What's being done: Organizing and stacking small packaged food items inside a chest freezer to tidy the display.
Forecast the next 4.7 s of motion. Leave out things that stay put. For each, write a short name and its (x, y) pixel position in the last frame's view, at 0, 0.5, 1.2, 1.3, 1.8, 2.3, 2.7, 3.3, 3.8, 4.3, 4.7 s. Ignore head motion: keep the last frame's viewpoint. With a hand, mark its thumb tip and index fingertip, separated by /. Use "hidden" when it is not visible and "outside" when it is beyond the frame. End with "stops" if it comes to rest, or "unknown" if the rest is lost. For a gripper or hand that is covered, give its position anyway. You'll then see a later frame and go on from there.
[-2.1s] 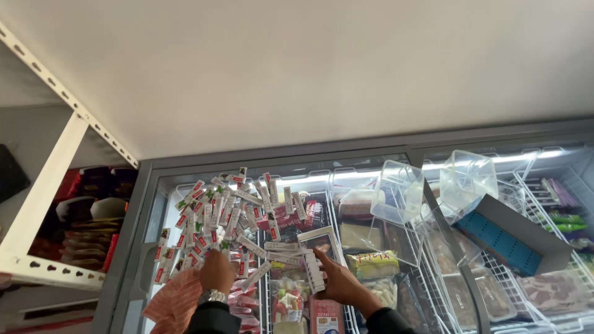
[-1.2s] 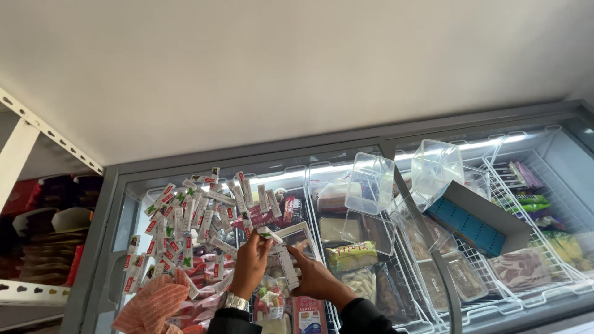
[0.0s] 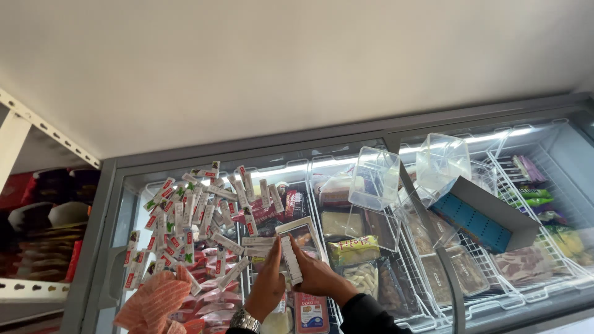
white candy stick pack: hidden hidden (195, 253) (190, 248) (250, 226) (267, 226) (280, 235) hidden hidden hidden hidden
white candy stick pack: hidden hidden hidden hidden hidden hidden hidden hidden (205, 228) (263, 218) (282, 223)
left hand: (276, 275)/(275, 239) (224, 261)/(217, 249) (197, 261)/(183, 257) (196, 262)/(184, 258) (253, 237)/(255, 232) (271, 231)/(266, 227) (277, 244)/(280, 232) (231, 244)/(230, 227) (209, 235)/(201, 238) (252, 221)/(250, 207) (273, 225)/(281, 210)

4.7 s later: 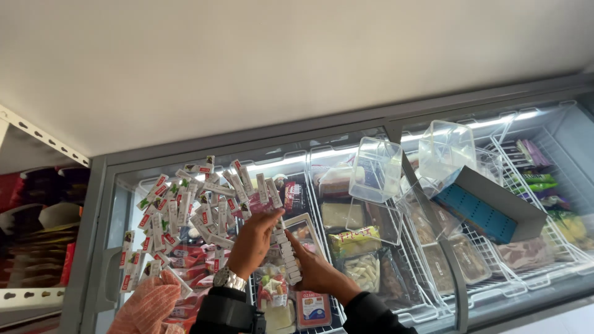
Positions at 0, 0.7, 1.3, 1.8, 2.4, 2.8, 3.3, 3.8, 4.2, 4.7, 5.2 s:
white candy stick pack: hidden hidden hidden (183, 185) (234, 188) (273, 224) hidden hidden hidden hidden hidden
left hand: (271, 224)/(280, 208) (249, 224)/(254, 220) (182, 213)/(173, 209) (189, 188)/(178, 183) (231, 191)/(218, 171) (267, 225)/(274, 208) (276, 242)/(264, 212) (275, 237)/(269, 220) (272, 233)/(272, 215) (271, 233)/(265, 216) (231, 273)/(224, 263)
right hand: (290, 290)/(288, 229) (295, 293)/(283, 228) (295, 290)/(283, 227) (293, 291)/(284, 226) (290, 289)/(283, 226) (294, 291)/(284, 226) (293, 291)/(286, 227) (304, 222)/(290, 214) (296, 219)/(282, 214) (304, 213)/(291, 203) (309, 234)/(306, 224)

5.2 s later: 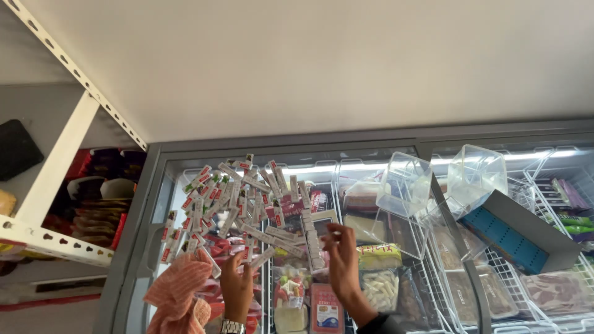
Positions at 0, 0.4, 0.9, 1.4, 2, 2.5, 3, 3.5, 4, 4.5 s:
white candy stick pack: (249, 250) (230, 248) (220, 244) (218, 238) (221, 237) (221, 239) (254, 253) (318, 267) (339, 260) (333, 271)
white candy stick pack: (262, 259) (262, 259) (262, 259) (262, 259) (255, 258) (259, 263) (276, 256) (324, 261) (333, 250) (321, 261)
left hand: (249, 262)/(244, 252) (247, 255)/(237, 247) (239, 256)/(230, 245) (237, 252)/(227, 243) (238, 247)/(230, 249) (236, 246)/(230, 248) (265, 268)/(265, 265) (324, 281)/(325, 277) (282, 259)/(281, 254) (306, 280)/(294, 254)
right hand: (330, 236)/(328, 227) (257, 268)/(256, 253) (250, 253)/(255, 240) (263, 242)/(261, 236) (257, 259)/(260, 255) (261, 270)/(262, 255) (273, 262)/(278, 244) (323, 268)/(327, 236) (333, 258)/(330, 241) (323, 279)/(319, 259)

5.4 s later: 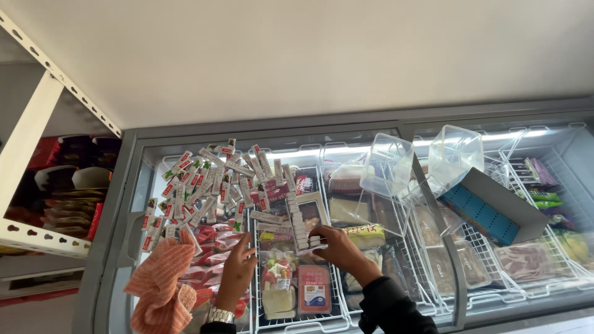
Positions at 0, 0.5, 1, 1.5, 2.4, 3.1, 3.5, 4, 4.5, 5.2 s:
orange striped cloth: (162, 286) (162, 286) (157, 270) (162, 276) (264, 250) stops
left hand: (253, 258)/(248, 236) (204, 248)/(205, 236) (200, 250)/(204, 240) (177, 245)/(167, 243) (207, 215)/(197, 201) (219, 206)/(213, 200) (227, 215)/(218, 208) (207, 248)/(205, 232) (224, 242)/(220, 241) (238, 208)/(238, 191)
right hand: (313, 253)/(311, 234) (311, 250)/(313, 232) (306, 247)/(306, 231) (304, 248)/(305, 233) (292, 244)/(294, 230) (292, 245)/(293, 230) (293, 245)/(295, 230) (297, 247)/(295, 232) (300, 248)/(296, 234) (300, 253)/(298, 237)

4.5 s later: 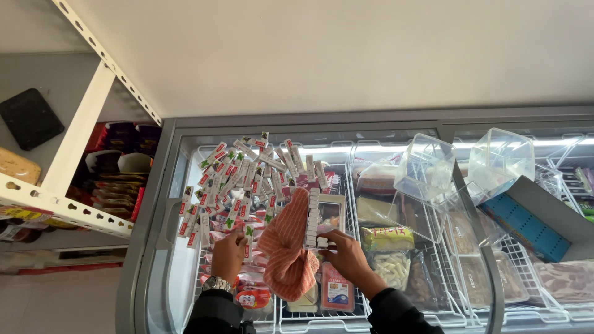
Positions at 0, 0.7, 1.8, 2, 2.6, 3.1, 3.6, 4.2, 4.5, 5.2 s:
white candy stick pack: hidden hidden hidden hidden hidden hidden (204, 184) (285, 200) (320, 216) (326, 247)
left hand: (247, 237)/(242, 235) (261, 204)/(262, 187) (255, 206)/(250, 206) (264, 196)/(264, 182) (260, 193)/(256, 188) (236, 182)/(229, 169) (205, 190)/(192, 184) (290, 205)/(277, 177) (321, 223)/(318, 192) (318, 241)/(331, 225)

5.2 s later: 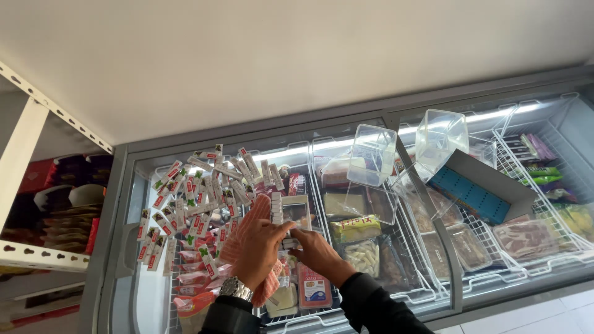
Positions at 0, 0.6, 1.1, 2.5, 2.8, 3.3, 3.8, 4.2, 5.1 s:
white candy stick pack: hidden hidden hidden hidden hidden hidden hidden (164, 196) (281, 212)
left hand: (281, 237)/(292, 220) (296, 259)/(290, 229) (286, 260)/(265, 225) (263, 222)/(272, 213) (232, 225)/(240, 212) (155, 239)/(156, 235) (179, 212)/(182, 195) (168, 213)/(168, 208) (267, 213)/(280, 203)
right hand: (290, 253)/(288, 233) (290, 253)/(288, 236) (287, 252)/(286, 233) (279, 243)/(282, 213) (282, 242)/(285, 214) (281, 239)/(286, 221) (280, 241)/(283, 223) (279, 242)/(282, 222) (281, 245)/(304, 204)

